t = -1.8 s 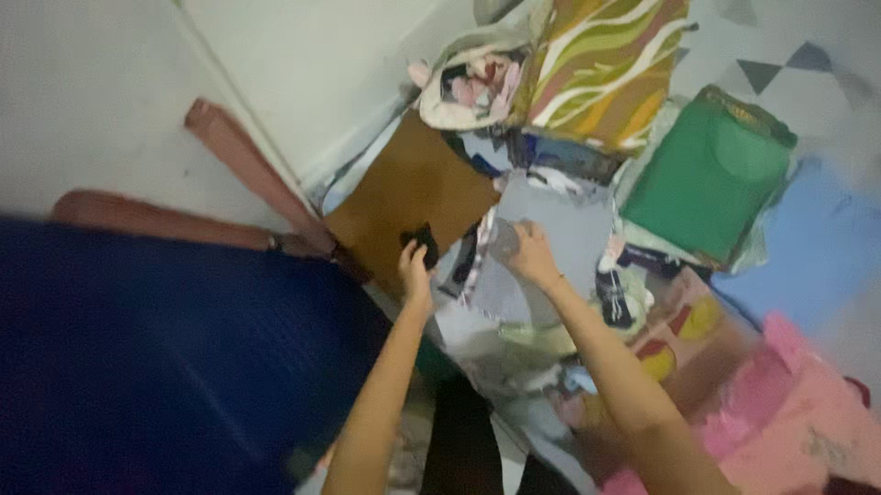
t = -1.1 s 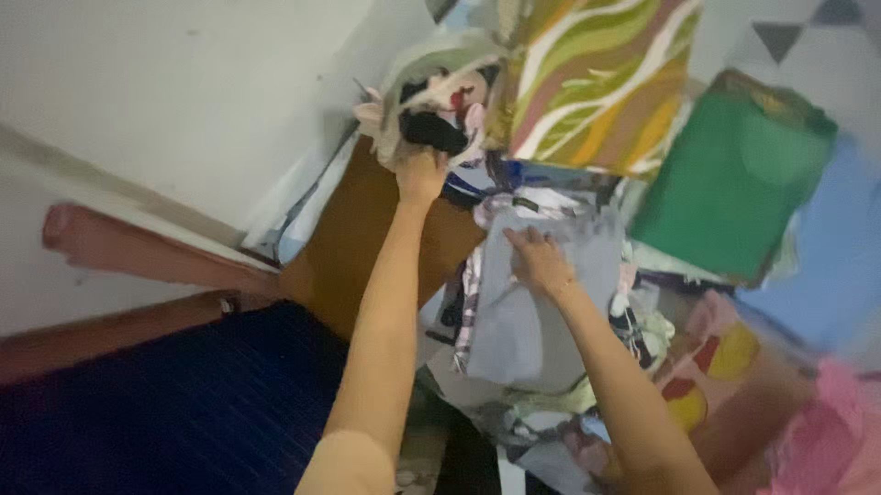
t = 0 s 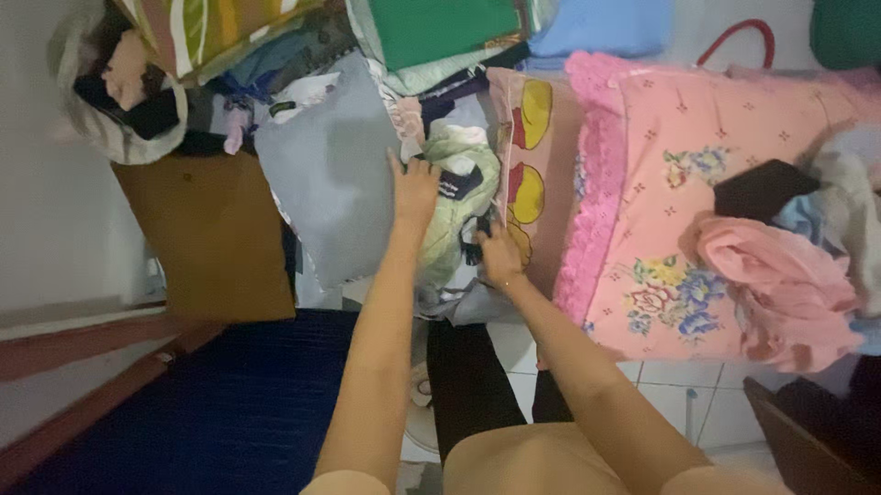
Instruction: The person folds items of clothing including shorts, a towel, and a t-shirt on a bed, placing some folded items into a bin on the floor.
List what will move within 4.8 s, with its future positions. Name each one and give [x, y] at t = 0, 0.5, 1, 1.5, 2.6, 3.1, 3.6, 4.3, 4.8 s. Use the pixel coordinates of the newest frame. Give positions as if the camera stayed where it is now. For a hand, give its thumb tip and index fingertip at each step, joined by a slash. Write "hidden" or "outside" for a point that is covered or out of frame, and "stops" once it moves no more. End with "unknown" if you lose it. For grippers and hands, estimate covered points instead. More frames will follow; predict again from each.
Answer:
pink patterned sock bundle: [237, 124] [237, 124] [237, 124] [259, 106] [129, 90] [124, 96] [192, 86] [124, 122] hidden
navy sock with grey toe: [475, 241] [498, 259] [317, 201] [282, 182] hidden hidden [158, 130] [204, 138] [534, 248]
navy sock with grey toe: [458, 182] [494, 220] hidden hidden hidden hidden hidden hidden [451, 232]
cream cloth bag: [117, 85] [117, 85] [117, 85] [117, 85] [117, 85] [124, 88] [142, 103] [127, 95] [127, 95]
left hand: [439, 189]/[441, 167] [487, 265]/[475, 245] [286, 211]/[286, 201] [271, 119]/[248, 103] [125, 116]/[121, 95] [114, 98]/[113, 95] [183, 86]/[179, 79] [195, 146]/[195, 136] [449, 252]/[437, 235]
right hand: [485, 265]/[478, 236] [501, 238]/[512, 215] [360, 210]/[334, 179] [317, 194]/[293, 168] [246, 157]/[219, 137] [189, 88]/[167, 79] [193, 98]/[159, 82] [195, 94]/[202, 100] [544, 216]/[548, 176]

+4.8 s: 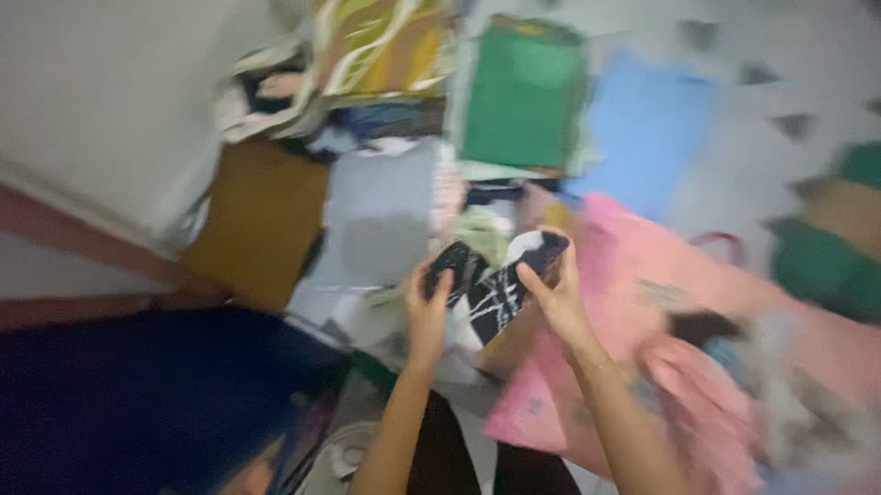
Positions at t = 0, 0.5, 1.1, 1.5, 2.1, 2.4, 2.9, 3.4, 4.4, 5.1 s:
navy sock with grey toe: [512, 282] [798, 454] [745, 448] [717, 446] [776, 474] [795, 489] [713, 447] [723, 487] [738, 448] [745, 455]
navy sock with grey toe: [452, 269] outside outside stops
left hand: [448, 272]/[443, 261] [755, 444]/[746, 417] [730, 446]/[733, 426] [691, 407]/[698, 401] outside/[769, 466] outside/[784, 490] [685, 418]/[701, 409] outside/[726, 447] [747, 468]/[715, 452] [752, 457]/[709, 443]
right hand: [526, 267]/[537, 243] [822, 470]/[824, 441] [756, 444]/[754, 423] [746, 455]/[731, 429] [780, 472]/[780, 455] [799, 479]/[803, 475] [756, 436]/[743, 423] [759, 433]/[743, 426] [785, 470]/[783, 470] [770, 484]/[755, 465]

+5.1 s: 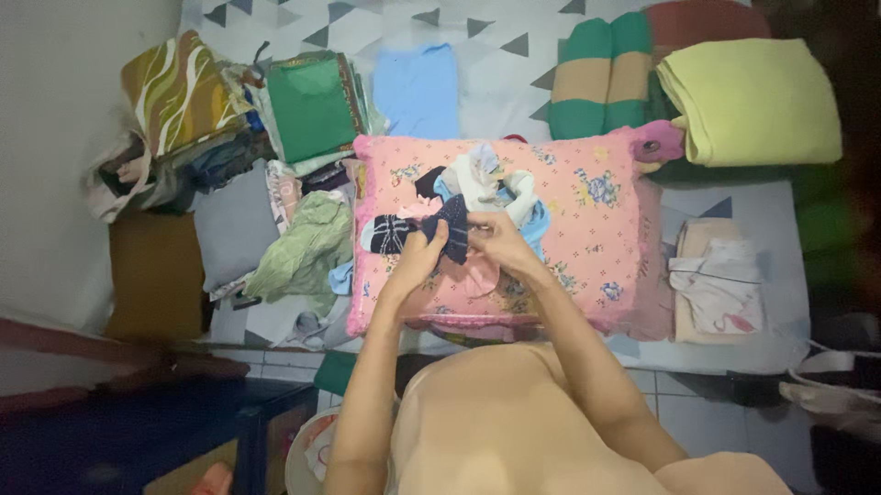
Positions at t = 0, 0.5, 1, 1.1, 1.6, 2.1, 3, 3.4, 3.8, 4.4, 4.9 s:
navy sock with grey toe: [450, 228] [454, 249] [427, 240] [427, 238] [435, 240] [438, 232] [418, 213] [470, 202] stops
navy sock with grey toe: [388, 235] [388, 235] [388, 235] [388, 235] [388, 235] [388, 235] [388, 235] [396, 234] [388, 239] [414, 250] [417, 244]
left hand: [445, 224]/[446, 239] [446, 242]/[453, 248] [395, 230]/[403, 232] [396, 229]/[408, 230] [412, 240]/[420, 233] [407, 249]/[409, 233] [422, 237]/[402, 215] [400, 231]/[400, 227] [431, 239]/[419, 233] [427, 260]/[427, 252] [424, 259]/[420, 251]
right hand: [467, 237]/[455, 230] [460, 254]/[450, 243] [477, 237]/[470, 225] [467, 240]/[466, 227] [483, 228]/[480, 220] [501, 213]/[500, 209] [474, 213]/[480, 203] [486, 211]/[493, 204] [480, 233]/[480, 215] [426, 253]/[431, 243] [439, 256]/[439, 249]

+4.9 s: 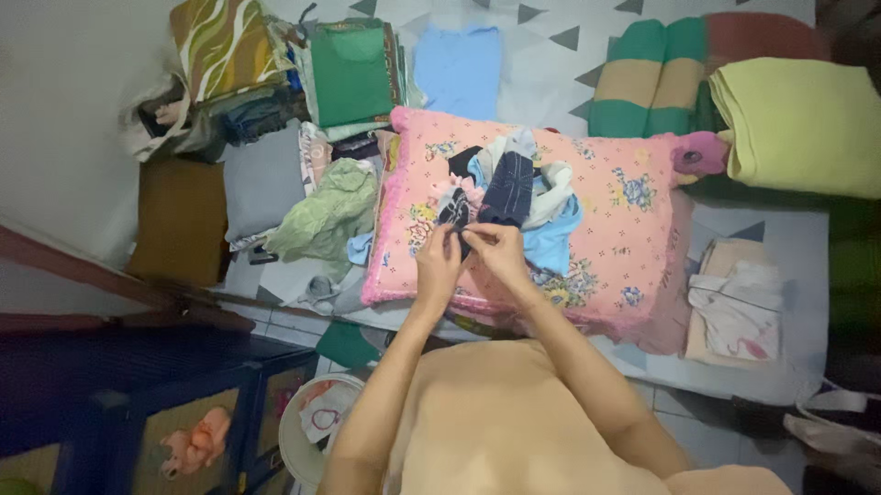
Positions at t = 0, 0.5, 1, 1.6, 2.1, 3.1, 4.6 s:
navy sock with grey toe: [509, 184] [509, 184] [509, 184] [509, 184] [509, 184] [512, 189] [481, 247]
navy sock with grey toe: [456, 214] [469, 247] [474, 242] [479, 270] [456, 252] [372, 146] [478, 244]
left hand: [453, 236]/[450, 228] [457, 245]/[458, 227] [451, 243]/[466, 234] [469, 274]/[477, 272] [442, 243]/[456, 239] [424, 181]/[413, 174] [468, 218]/[473, 228]
right hand: [467, 236]/[467, 229] [493, 229]/[479, 226] [495, 237]/[493, 219] [482, 256]/[475, 236] [484, 237]/[484, 234] [515, 219]/[517, 212] [495, 229]/[485, 223]

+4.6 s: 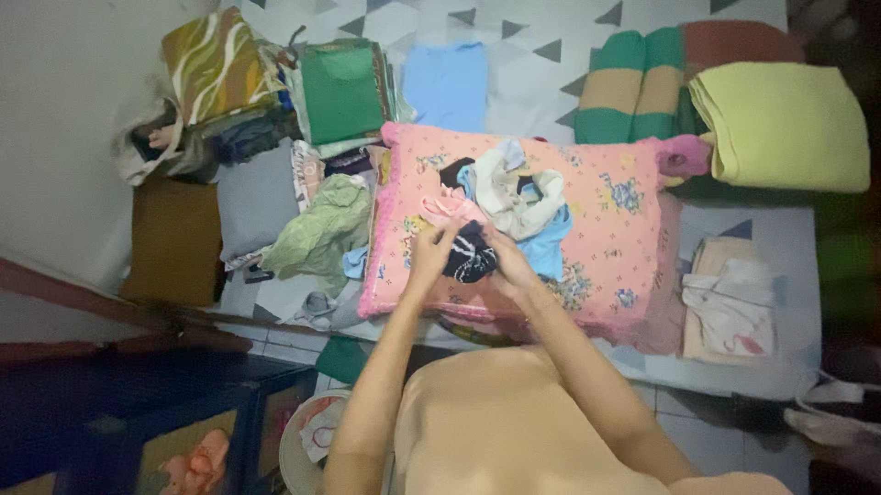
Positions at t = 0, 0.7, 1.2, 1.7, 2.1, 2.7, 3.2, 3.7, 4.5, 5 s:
navy sock with grey toe: [471, 253] [446, 265] [472, 263] [418, 276] [342, 271] [235, 265] [196, 212] [171, 149] stops
navy sock with grey toe: [468, 250] [446, 265] [471, 263] [418, 276] [342, 271] [235, 265] [195, 212] [171, 149] stops
light blue wash mitt: [354, 263] [354, 263] [354, 263] [354, 263] [354, 263] [354, 263] [260, 196] [231, 176] [347, 208] [450, 218]
left hand: [456, 226]/[462, 235] [413, 243]/[424, 252] [446, 245]/[459, 238] [389, 257]/[397, 253] [329, 264]/[333, 266] [222, 260]/[242, 261] [183, 217]/[204, 210] [188, 188]/[202, 190] [264, 200]/[272, 174] [384, 207]/[415, 205]
right hand: [484, 235]/[474, 230] [461, 261]/[451, 252] [478, 230]/[473, 231] [416, 241]/[411, 248] [346, 255]/[347, 256] [348, 280]/[347, 265] [249, 185]/[251, 181] [228, 156]/[225, 158] [340, 192]/[332, 189] [499, 198]/[483, 191]

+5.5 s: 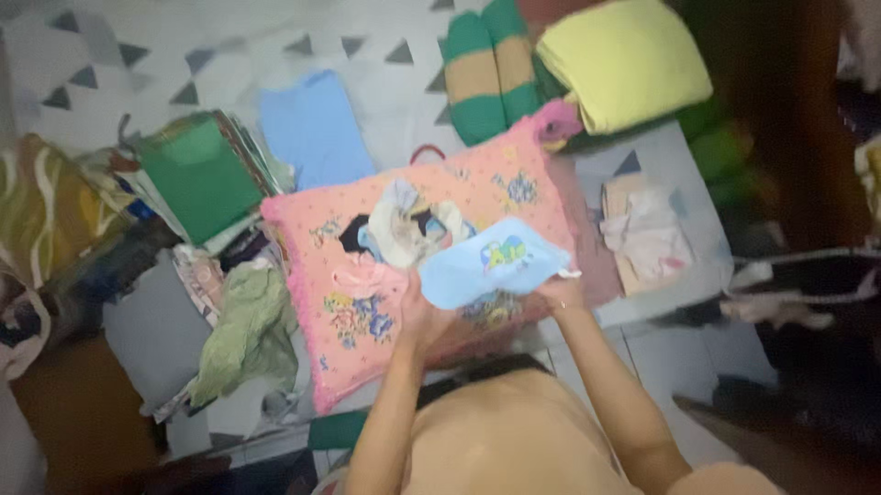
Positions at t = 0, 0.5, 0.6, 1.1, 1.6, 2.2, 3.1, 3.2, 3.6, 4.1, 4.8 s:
light blue wash mitt: [496, 263] [503, 259] [500, 257] [488, 266] [489, 308] [451, 327] [281, 342] [278, 337] [287, 304] [247, 289] [247, 289]
light green garment: [248, 334] [248, 334] [248, 334] [248, 334] [248, 334] [248, 334] [259, 312] [263, 311] [202, 375] [140, 376] [329, 275]
left hand: [412, 268]/[454, 250] [441, 276]/[473, 259] [437, 279]/[473, 261] [421, 289]/[458, 264] [476, 302]/[479, 286] [441, 331]/[437, 312] [255, 338]/[253, 327] [263, 342]/[263, 335] [166, 420]/[167, 408] [145, 410]/[152, 400] [80, 328]/[72, 339]
right hand: [539, 238]/[521, 232] [546, 240]/[528, 233] [540, 237]/[519, 231] [540, 228]/[509, 232] [501, 294]/[501, 279] [467, 308]/[455, 310] [292, 322]/[294, 328] [290, 319]/[292, 324] [295, 287]/[295, 287] [256, 319]/[246, 294] [503, 246]/[509, 252]

